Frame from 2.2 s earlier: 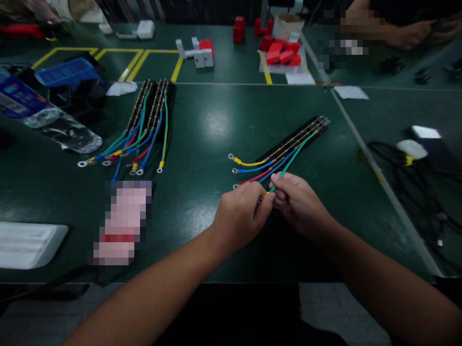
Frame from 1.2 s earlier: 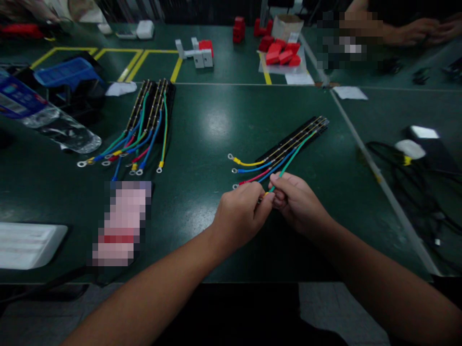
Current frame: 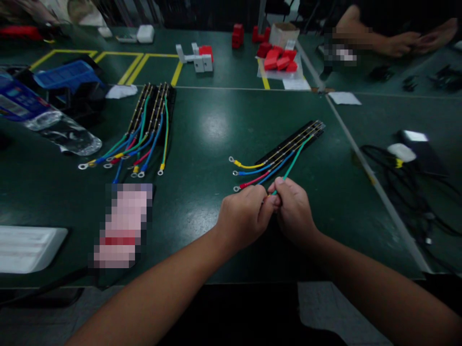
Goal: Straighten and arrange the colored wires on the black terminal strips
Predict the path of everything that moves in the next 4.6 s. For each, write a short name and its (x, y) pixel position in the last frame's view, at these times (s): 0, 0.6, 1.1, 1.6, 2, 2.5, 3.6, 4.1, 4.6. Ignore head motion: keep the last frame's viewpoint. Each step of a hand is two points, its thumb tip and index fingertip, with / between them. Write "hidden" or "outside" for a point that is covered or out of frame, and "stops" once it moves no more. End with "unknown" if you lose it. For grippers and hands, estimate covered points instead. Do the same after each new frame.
left hand: (273, 199)/(263, 204) (272, 199)/(264, 204) (275, 201)/(266, 205) (271, 188)/(280, 207) (279, 189)/(285, 202) (278, 190)/(286, 202) (279, 192)/(282, 203) stops
right hand: (277, 178)/(272, 192) (270, 177)/(272, 190) (273, 177)/(273, 189) (274, 177)/(276, 192) (278, 176)/(281, 191) (278, 176)/(281, 190) stops

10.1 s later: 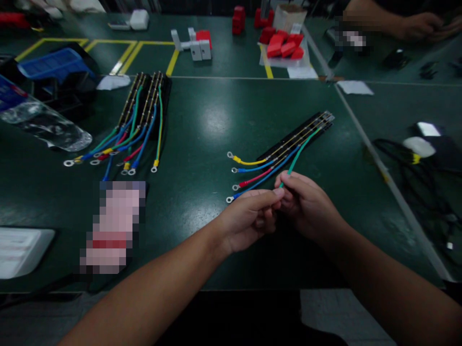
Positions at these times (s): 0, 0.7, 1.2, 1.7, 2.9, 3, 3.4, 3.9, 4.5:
left hand: (284, 191)/(279, 206) (284, 190)/(277, 205) (283, 192)/(278, 208) (280, 191)/(277, 206) (257, 181)/(248, 181) (254, 180)/(246, 175) (251, 175)/(242, 153) (285, 204)/(283, 204) (274, 198)/(264, 208)
right hand: (280, 175)/(283, 188) (280, 174)/(281, 188) (280, 174)/(281, 186) (280, 174)/(282, 187) (277, 176)/(277, 181) (278, 175)/(278, 180) (286, 174)/(292, 155) unknown

